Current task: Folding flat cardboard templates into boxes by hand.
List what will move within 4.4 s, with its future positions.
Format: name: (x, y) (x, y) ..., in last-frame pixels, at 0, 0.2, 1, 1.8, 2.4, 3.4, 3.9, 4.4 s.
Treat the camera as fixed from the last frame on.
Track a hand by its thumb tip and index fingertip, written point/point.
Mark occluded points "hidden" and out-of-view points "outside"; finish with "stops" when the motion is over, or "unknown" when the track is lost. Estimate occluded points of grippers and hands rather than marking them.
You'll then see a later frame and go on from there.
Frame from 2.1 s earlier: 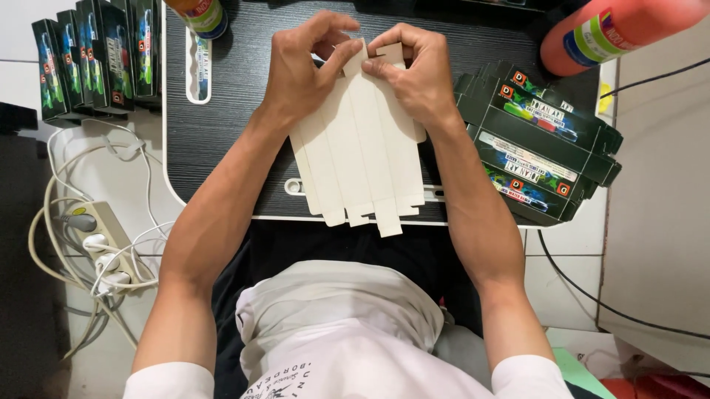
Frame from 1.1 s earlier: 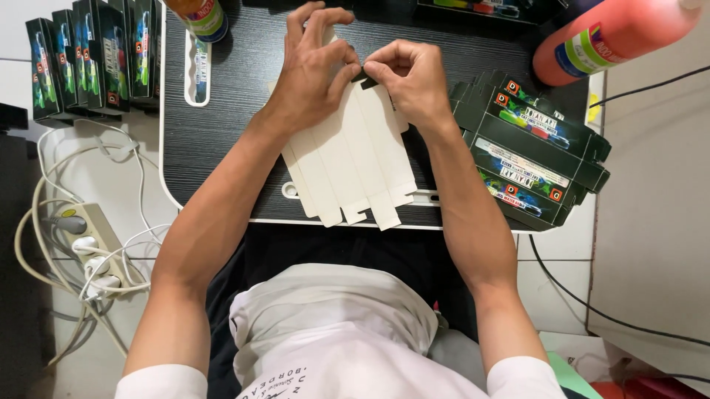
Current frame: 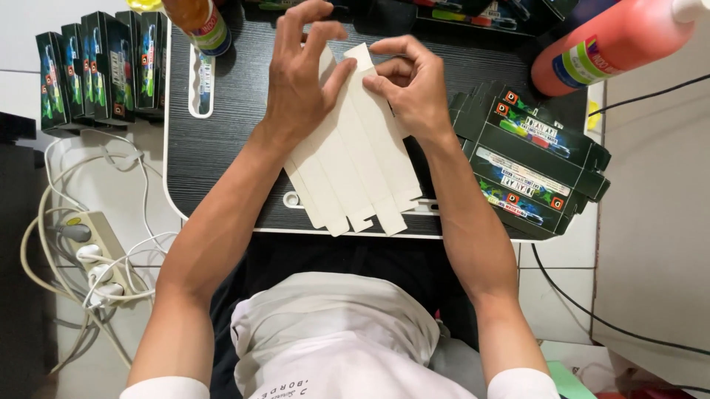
cardboard box template, dark green printed with a white back: (349, 144) (351, 143) (347, 148) (404, 60) (355, 140) (352, 154) (351, 148) (344, 146)
left hand: (354, 57)/(340, 38) (367, 71)/(350, 68) (368, 67)/(350, 72) (342, 48)/(326, 17) (345, 75)/(335, 70) (351, 84)/(346, 73) (363, 84)/(356, 66) (355, 65)/(345, 63)
right hand: (362, 78)/(373, 52) (362, 73)/(374, 54) (366, 61)/(380, 49) (521, 30)/(543, 8) (385, 71)/(373, 66) (357, 75)/(360, 78) (371, 56)/(366, 65) (360, 76)/(373, 68)

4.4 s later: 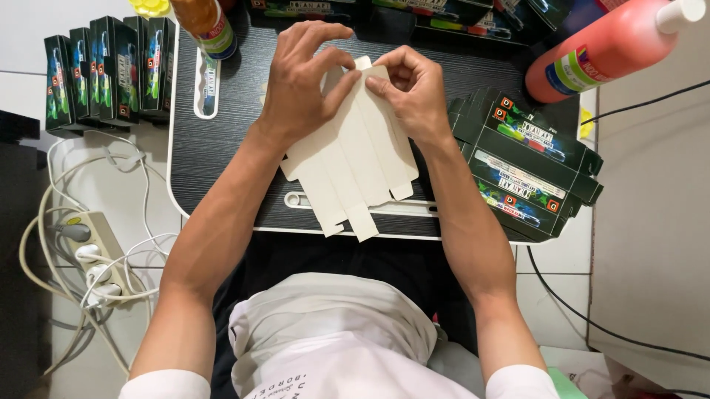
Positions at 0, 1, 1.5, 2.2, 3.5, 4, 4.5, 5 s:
left hand: (359, 69)/(349, 67) (360, 72)/(348, 75) (352, 68)/(346, 53) (356, 89)/(344, 83) (356, 72)/(346, 63) (357, 79)/(348, 79) (356, 78)/(346, 87) (363, 74)/(355, 52)
right hand: (363, 80)/(376, 72) (366, 68)/(374, 73) (387, 67)/(392, 51) (372, 75)/(376, 70) (365, 83)/(383, 72) (361, 81)/(381, 75) (366, 87)/(396, 82) (370, 75)/(381, 62)

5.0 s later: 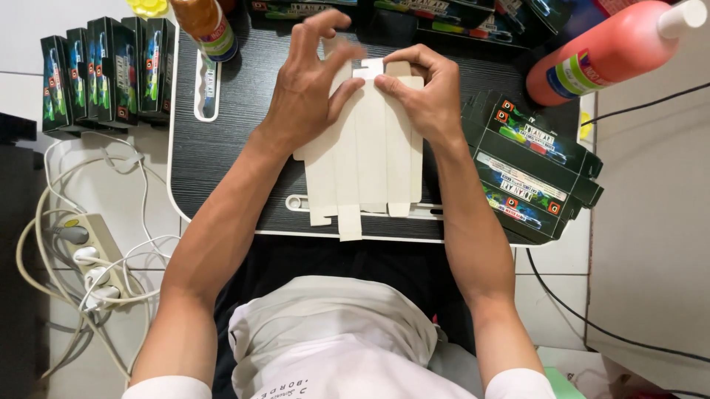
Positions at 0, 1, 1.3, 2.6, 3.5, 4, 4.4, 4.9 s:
left hand: (365, 76)/(358, 55) (335, 52)/(339, 53) (351, 77)/(340, 55) (359, 89)/(353, 67) (354, 85)/(342, 72) (347, 89)/(342, 79) (352, 90)/(348, 78) (348, 68)/(343, 56)
right hand: (373, 78)/(383, 65) (391, 71)/(396, 48) (389, 68)/(397, 43) (388, 73)/(399, 53) (378, 80)/(392, 64) (373, 84)/(386, 69) (370, 86)/(382, 71) (380, 76)/(393, 65)

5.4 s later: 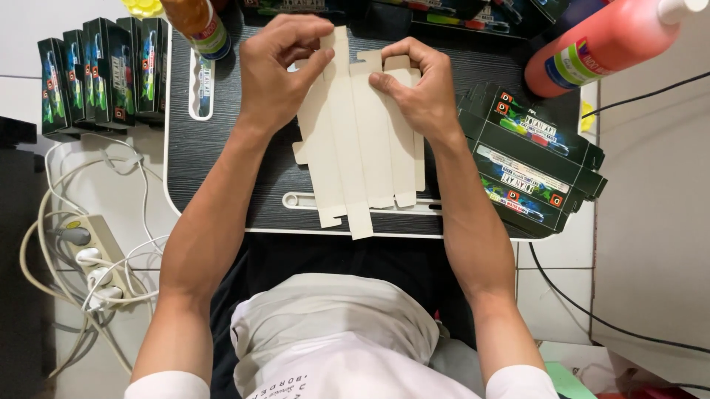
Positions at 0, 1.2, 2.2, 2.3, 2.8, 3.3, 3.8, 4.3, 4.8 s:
cardboard box template, dark green printed with a white back: (359, 137) (366, 121) (365, 126) (366, 118) (363, 113) (384, 113) (361, 113) (346, 132) (349, 132)
left hand: (332, 48)/(331, 29) (334, 50)/(330, 49) (322, 32)/(325, 45) (330, 44)/(328, 56) (314, 23)/outside (371, 86)/(393, 72) (357, 61)/(351, 57) (338, 70)/(334, 52) (341, 90)/(341, 66)
right hand: (368, 76)/(380, 63) (392, 57)/(405, 46) (385, 59)/(402, 53) (390, 54)/(409, 44) (399, 42)/(411, 43) (387, 56)/(411, 45) (422, 37)/(396, 51) (396, 84)/(418, 51) (380, 70)/(375, 71)

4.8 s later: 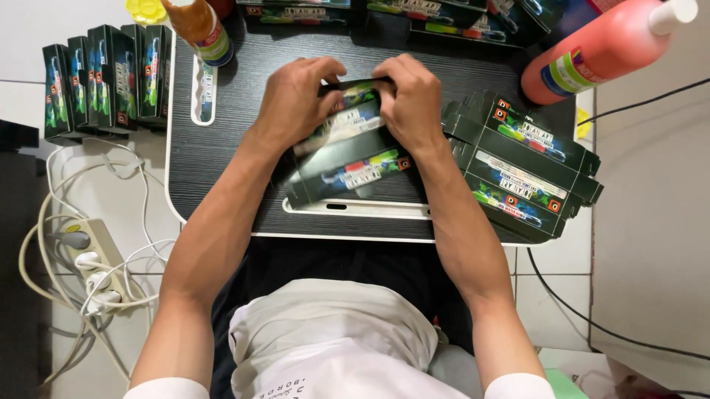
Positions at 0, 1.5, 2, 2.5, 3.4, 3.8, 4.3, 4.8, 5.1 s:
cardboard box template, dark green printed with a white back: (349, 139) (351, 131) (349, 124) (353, 126) (354, 121) (349, 128) (352, 116) stops
left hand: (341, 97)/(342, 74) (324, 111)/(320, 90) (311, 92)/(327, 84) (343, 106)/(331, 106) (348, 115)/(336, 92) (340, 122)/(325, 86) (330, 102)/(322, 78) (345, 131)/(324, 114) (349, 125)/(328, 91)
right hand: (380, 78)/(375, 79) (377, 99)/(384, 69) (400, 89)/(386, 86) (378, 106)/(381, 107) (373, 109)/(376, 92) (361, 115)/(367, 84) (380, 80)/(382, 82) (372, 125)/(380, 109) (359, 114)/(376, 91)

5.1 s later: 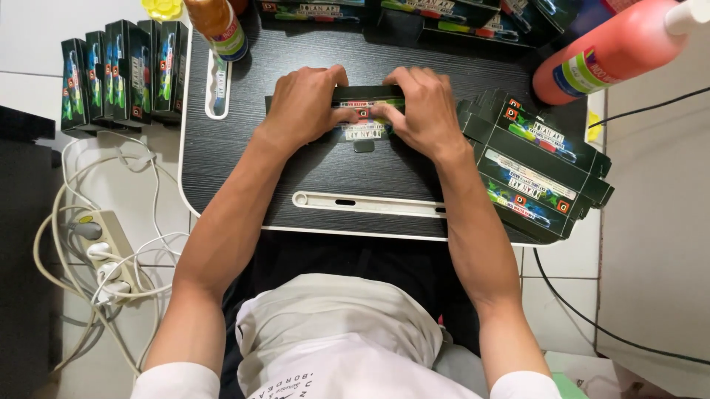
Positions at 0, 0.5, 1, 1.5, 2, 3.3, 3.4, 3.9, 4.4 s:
cardboard box template, dark green printed with a white back: (364, 113) (363, 113) (362, 112) (365, 109) (344, 101) (349, 92) stops
left hand: (360, 120)/(340, 86) (359, 117)/(352, 88) (356, 122)/(348, 101) (348, 121)/(332, 94) (329, 92)/(316, 57) (355, 122)/(341, 103) (354, 123)/(342, 91) (358, 128)/(323, 92) (321, 141)/(286, 98)
right hand: (371, 110)/(389, 88) (368, 110)/(372, 92) (365, 118)/(379, 104) (372, 114)/(386, 70) (375, 144)/(387, 88) (376, 102)/(379, 88) (370, 107)/(380, 80) (362, 112)/(396, 79) (392, 104)/(422, 75)

